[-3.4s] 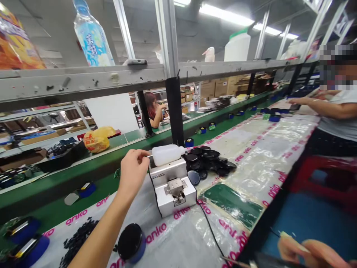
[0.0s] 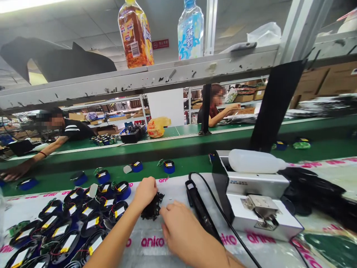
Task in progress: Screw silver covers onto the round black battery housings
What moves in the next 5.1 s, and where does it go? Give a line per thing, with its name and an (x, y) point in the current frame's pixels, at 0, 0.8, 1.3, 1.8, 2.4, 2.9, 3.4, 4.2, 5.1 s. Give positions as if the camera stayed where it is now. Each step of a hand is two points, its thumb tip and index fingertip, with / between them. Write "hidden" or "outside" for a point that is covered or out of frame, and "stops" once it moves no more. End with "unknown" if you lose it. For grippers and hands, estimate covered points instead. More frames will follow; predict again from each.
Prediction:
round blue-black battery housing with silver plate: hidden (177, 238) (174, 227) (173, 225) (172, 232) (174, 241) (175, 234) (181, 241) (173, 238)
left hand: (158, 188)/(156, 184) (158, 193)/(161, 194) (160, 206)/(160, 206) (159, 205)/(160, 208) (164, 206)/(162, 217) (161, 205)/(165, 214) (179, 249)/(178, 206) (182, 233)/(187, 229) (174, 254)/(184, 225)
right hand: (164, 224)/(161, 222) (174, 218)/(163, 209) (175, 219)/(159, 207) (175, 217)/(162, 205) (172, 220)/(157, 211) (169, 229)/(161, 208) (176, 228)/(165, 211) unknown

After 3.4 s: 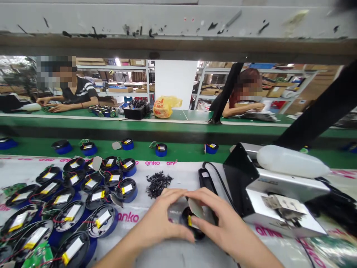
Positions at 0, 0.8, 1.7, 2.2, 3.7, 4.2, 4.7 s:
round blue-black battery housing with silver plate: (192, 222) (194, 227) (189, 225) (194, 224) hidden (195, 230) (194, 232)
left hand: (200, 239)/(195, 194) (198, 221)/(199, 215) (193, 242)/(197, 211) (193, 214)/(198, 210) unknown

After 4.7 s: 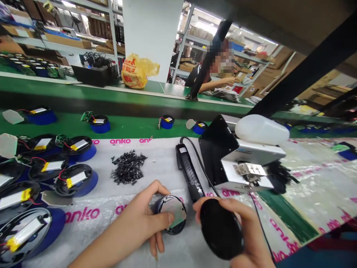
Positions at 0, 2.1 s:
round blue-black battery housing with silver plate: (170, 214) (161, 215)
left hand: (178, 213)/(168, 200) (168, 233)/(172, 202)

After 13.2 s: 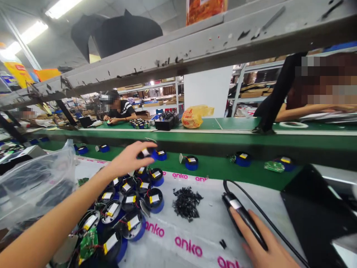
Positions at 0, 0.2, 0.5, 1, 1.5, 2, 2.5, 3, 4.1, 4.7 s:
round blue-black battery housing with silver plate: (146, 154) (213, 261) outside outside outside outside outside (226, 258) (226, 256) (230, 254)
small black plastic piece: hidden hidden hidden hidden hidden hidden (208, 209) (214, 214) (216, 217) hidden
left hand: (151, 160)/(155, 148) outside/(225, 240) (198, 207)/(204, 210) (194, 196)/(196, 198) (189, 201)/(195, 201) (189, 200)/(196, 201) (206, 211)/(206, 212) (218, 214)/(216, 213) (217, 219)/(217, 213) outside/(230, 211)

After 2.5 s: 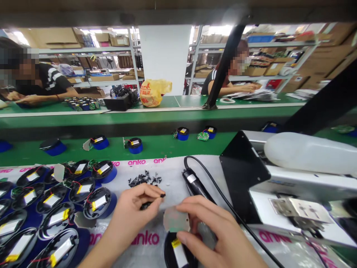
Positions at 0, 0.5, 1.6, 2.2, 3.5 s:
round blue-black battery housing with silver plate: (180, 252) (180, 236) (179, 233) (182, 230) (185, 232)
small black plastic piece: (162, 196) (167, 201) (170, 202) hidden hidden
left hand: (160, 198)/(160, 200) (170, 202)/(170, 198) (170, 204)/(170, 199) outside/(182, 191) (189, 215)/(190, 212)
right hand: (183, 231)/(171, 215) (188, 221)/(177, 205) (189, 226)/(173, 210) (199, 227)/(180, 200) (207, 248)/(190, 229)

